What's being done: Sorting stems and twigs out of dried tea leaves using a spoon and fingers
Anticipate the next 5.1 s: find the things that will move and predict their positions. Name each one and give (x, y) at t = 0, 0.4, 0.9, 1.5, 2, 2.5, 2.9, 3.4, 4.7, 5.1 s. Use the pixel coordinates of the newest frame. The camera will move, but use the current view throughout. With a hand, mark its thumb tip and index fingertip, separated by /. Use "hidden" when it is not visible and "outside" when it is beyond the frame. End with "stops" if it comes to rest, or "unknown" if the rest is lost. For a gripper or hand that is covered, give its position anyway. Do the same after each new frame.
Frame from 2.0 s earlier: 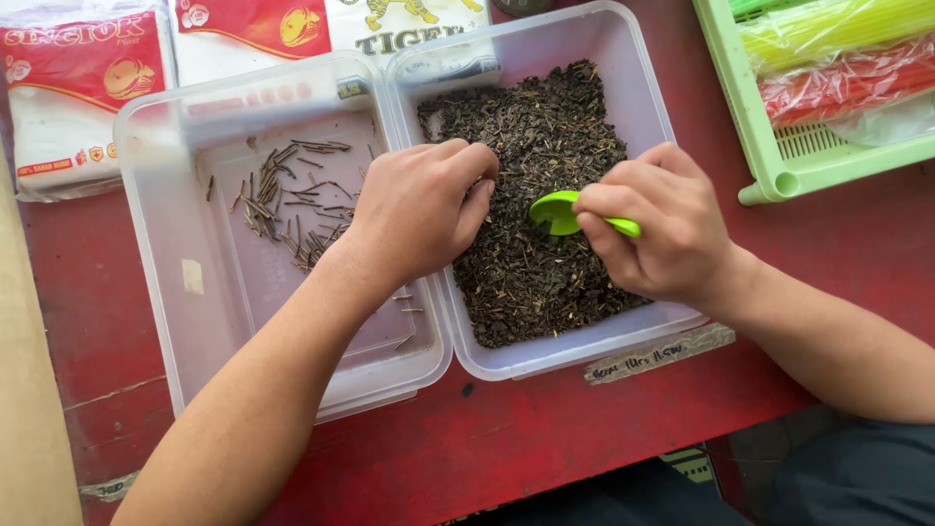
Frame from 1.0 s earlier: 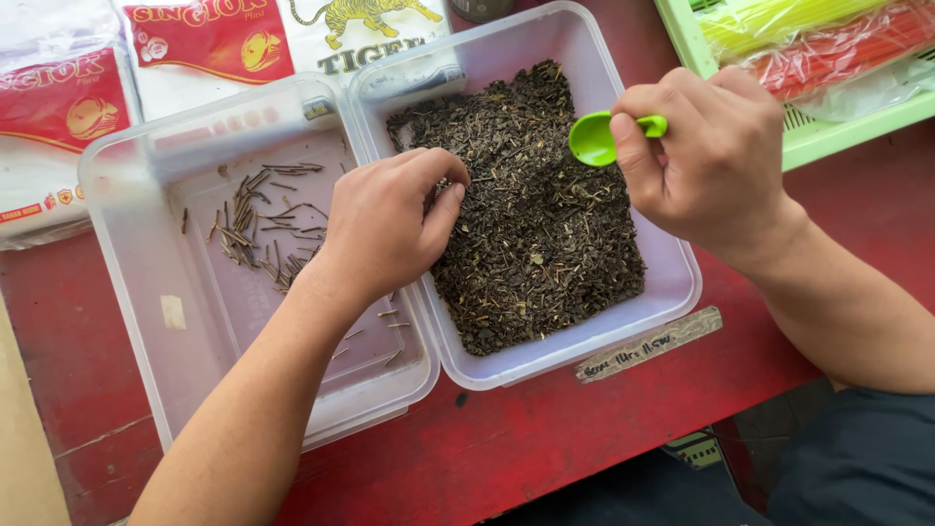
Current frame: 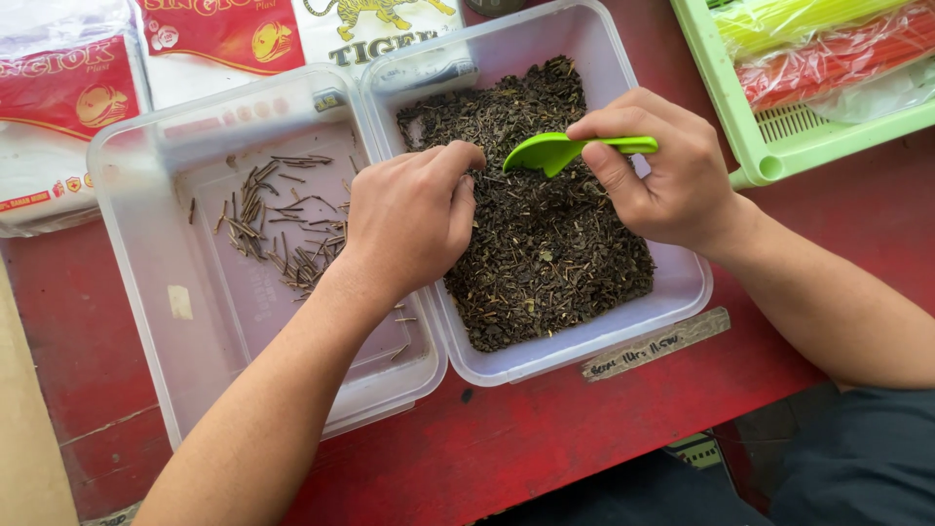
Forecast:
green plastic spoon: (573, 148) (578, 162) (588, 174) (590, 167) (591, 163) (600, 171) (592, 166) (610, 169) (594, 162) (608, 154)
left hand: (461, 185)/(473, 167) (462, 182)/(472, 161) (465, 182)/(474, 162) (485, 210)/(493, 210) (492, 227)/(495, 225) (502, 198)/(485, 205) (488, 197)/(485, 193) (495, 196)/(476, 200) (399, 221)/(361, 247) (387, 205)/(341, 235)
right hand: (588, 144)/(576, 132) (600, 147)/(582, 146) (612, 174)/(598, 158) (609, 162)/(596, 151) (608, 159)/(596, 147) (621, 173)/(607, 158) (613, 177)/(599, 159) (617, 158)/(619, 156) (603, 179)/(593, 166) (625, 178)/(614, 154)

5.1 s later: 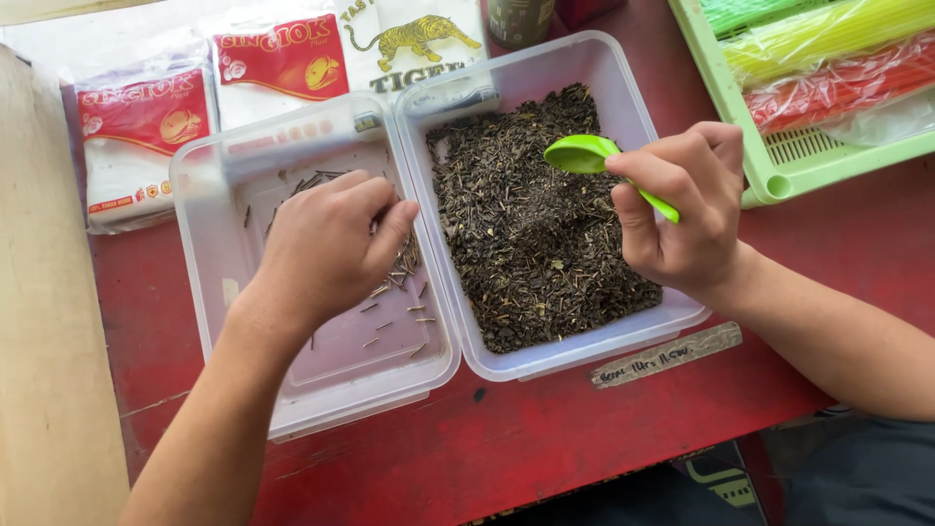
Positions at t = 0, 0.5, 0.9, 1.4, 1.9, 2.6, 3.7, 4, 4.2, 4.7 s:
green plastic spoon: (608, 165) (573, 169) (555, 176) (575, 184) (577, 142) (591, 126) (628, 173) (617, 182) (604, 171) (619, 182)
left hand: (412, 208)/(370, 234) (485, 191)/(458, 209) (490, 196)/(462, 208) (492, 198)/(462, 212) (491, 200)/(465, 211) (487, 191)/(455, 207) (491, 198)/(465, 208) stops
right hand: (622, 187)/(613, 166) (584, 189)/(573, 171) (569, 198)/(554, 178) (595, 182)/(583, 172) (600, 163)/(582, 139) (611, 146)/(599, 122) (620, 172)/(628, 177) (610, 169)/(610, 175) (621, 155)/(612, 156) (621, 174)/(641, 186)

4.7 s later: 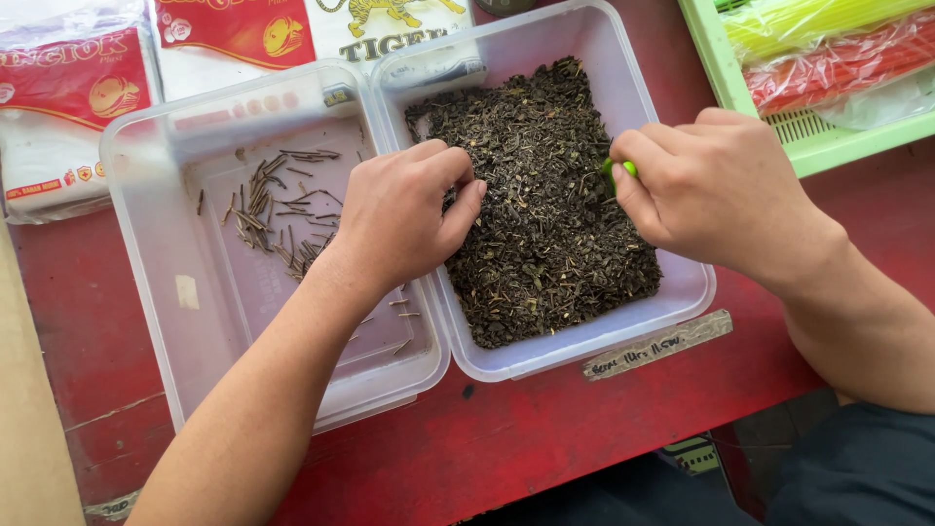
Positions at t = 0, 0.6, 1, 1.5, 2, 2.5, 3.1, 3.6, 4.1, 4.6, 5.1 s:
green plastic spoon: (617, 168) (616, 183) (615, 168) (574, 163) (573, 149) (571, 162) (587, 162) (591, 154) (594, 153) (557, 202) (573, 163)
left hand: (478, 185)/(454, 196) (478, 185)/(454, 196) (477, 185)/(455, 196) (489, 172)/(459, 194) (487, 177)/(466, 183) (510, 207)/(511, 201) (515, 189)/(499, 183) (501, 172)/(485, 173) (447, 192)/(460, 175) (439, 192)/(454, 166) (443, 205)/(455, 178)
right hand: (619, 159)/(639, 172) (617, 156)/(621, 159) (632, 135)/(619, 148) (597, 161)/(585, 152) (604, 138)/(586, 133) (594, 151)/(579, 147) (609, 181)/(600, 167) (614, 177)/(605, 160) (617, 186)/(606, 165) (588, 238)/(559, 214) (608, 174)/(585, 158)

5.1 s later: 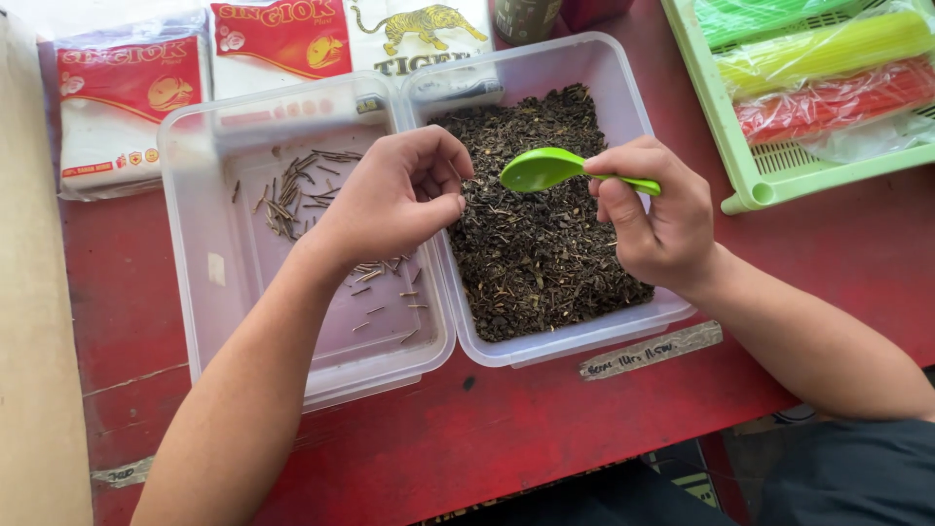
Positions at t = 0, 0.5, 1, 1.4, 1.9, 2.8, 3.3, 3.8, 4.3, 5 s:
green plastic spoon: (579, 168) (581, 168) (584, 169) (587, 170) (587, 175) (577, 178) (574, 180) (572, 181) (571, 187) (563, 197)
thin brown tea stem: hidden hidden hidden hidden (434, 216) hidden hidden (463, 162) (489, 192) (484, 193)
left hand: (460, 202)/(472, 178) (458, 190)/(470, 180) (467, 173)/(467, 189) (471, 180)/(448, 208) (430, 200)/(425, 226) (459, 164)/(454, 206) (463, 179)/(473, 186) (453, 156)/(468, 168) (477, 173)/(488, 192) (475, 173)/(481, 207)
right hand: (609, 178)/(590, 164) (618, 172)/(596, 160) (623, 169)/(600, 162) (630, 171)/(603, 161) (633, 175)/(602, 164) (632, 182)/(591, 172) (622, 183)/(586, 174) (618, 185)/(586, 175) (601, 198)/(581, 185) (573, 206)/(570, 201)

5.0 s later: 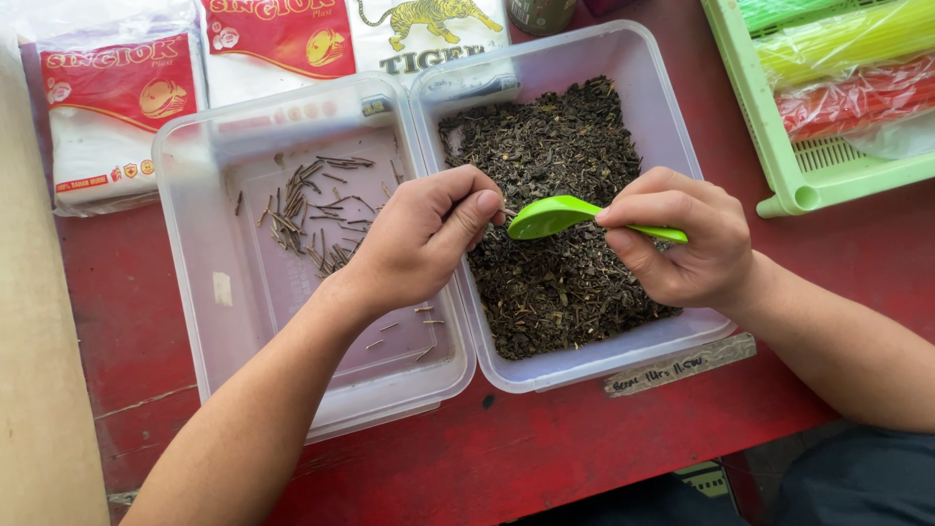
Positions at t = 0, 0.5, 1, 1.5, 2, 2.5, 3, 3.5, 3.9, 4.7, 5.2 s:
green plastic spoon: (593, 216) (588, 219) (586, 219) (587, 222) (586, 222) (587, 223) (586, 223) (597, 223) (599, 220) (614, 177) (601, 188)
left hand: (495, 191)/(502, 226) (496, 189)/(499, 230) (500, 216)/(484, 225) (491, 230)/(474, 227) (499, 232)/(492, 194) (504, 234)/(507, 221) (503, 233)/(512, 218) (500, 229)/(507, 220) (455, 206)/(459, 210) (481, 211)/(474, 220) (504, 227)/(481, 224)
right hand: (604, 226)/(601, 221) (598, 225)/(594, 220) (599, 225)/(594, 218) (597, 225)/(592, 221) (598, 225)/(593, 221) (599, 227)/(593, 220) (598, 227)/(593, 223) (609, 222)/(604, 217) (616, 223)/(611, 210) (649, 180)/(625, 167) (635, 186)/(611, 175)

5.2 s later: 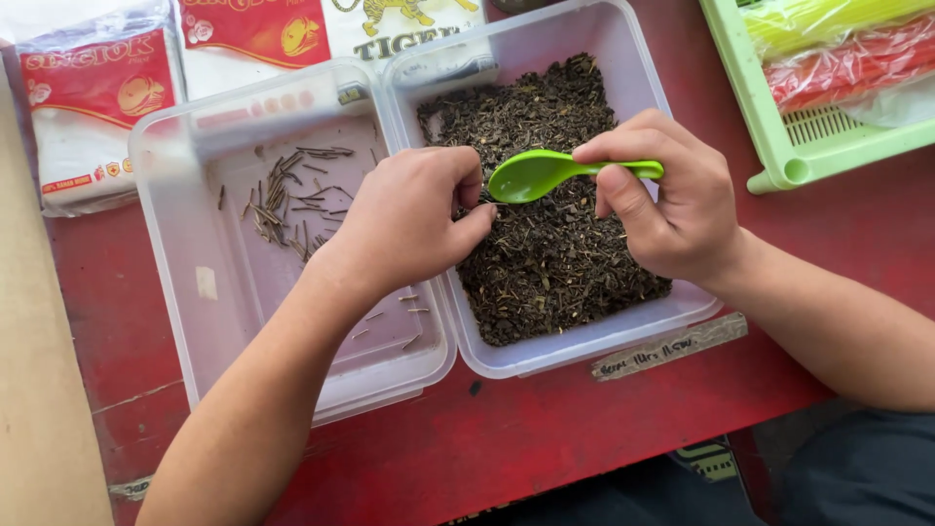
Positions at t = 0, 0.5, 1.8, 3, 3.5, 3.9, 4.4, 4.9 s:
green plastic spoon: (571, 169) (554, 180) (579, 162) (587, 161) (582, 157) (571, 165) (573, 176) (554, 175)
left hand: (482, 213)/(457, 211) (483, 207)/(460, 206) (492, 192)/(468, 212) (463, 192)/(486, 190) (471, 196)/(479, 189) (471, 211)/(485, 216) (479, 216)/(495, 201) (465, 214)/(492, 199)
right hand: (605, 165)/(582, 155) (583, 192)/(563, 173) (622, 153)/(594, 143) (635, 150)/(604, 146) (628, 148)/(600, 141) (609, 158)/(588, 150) (604, 190)/(592, 167) (586, 193)/(569, 169)

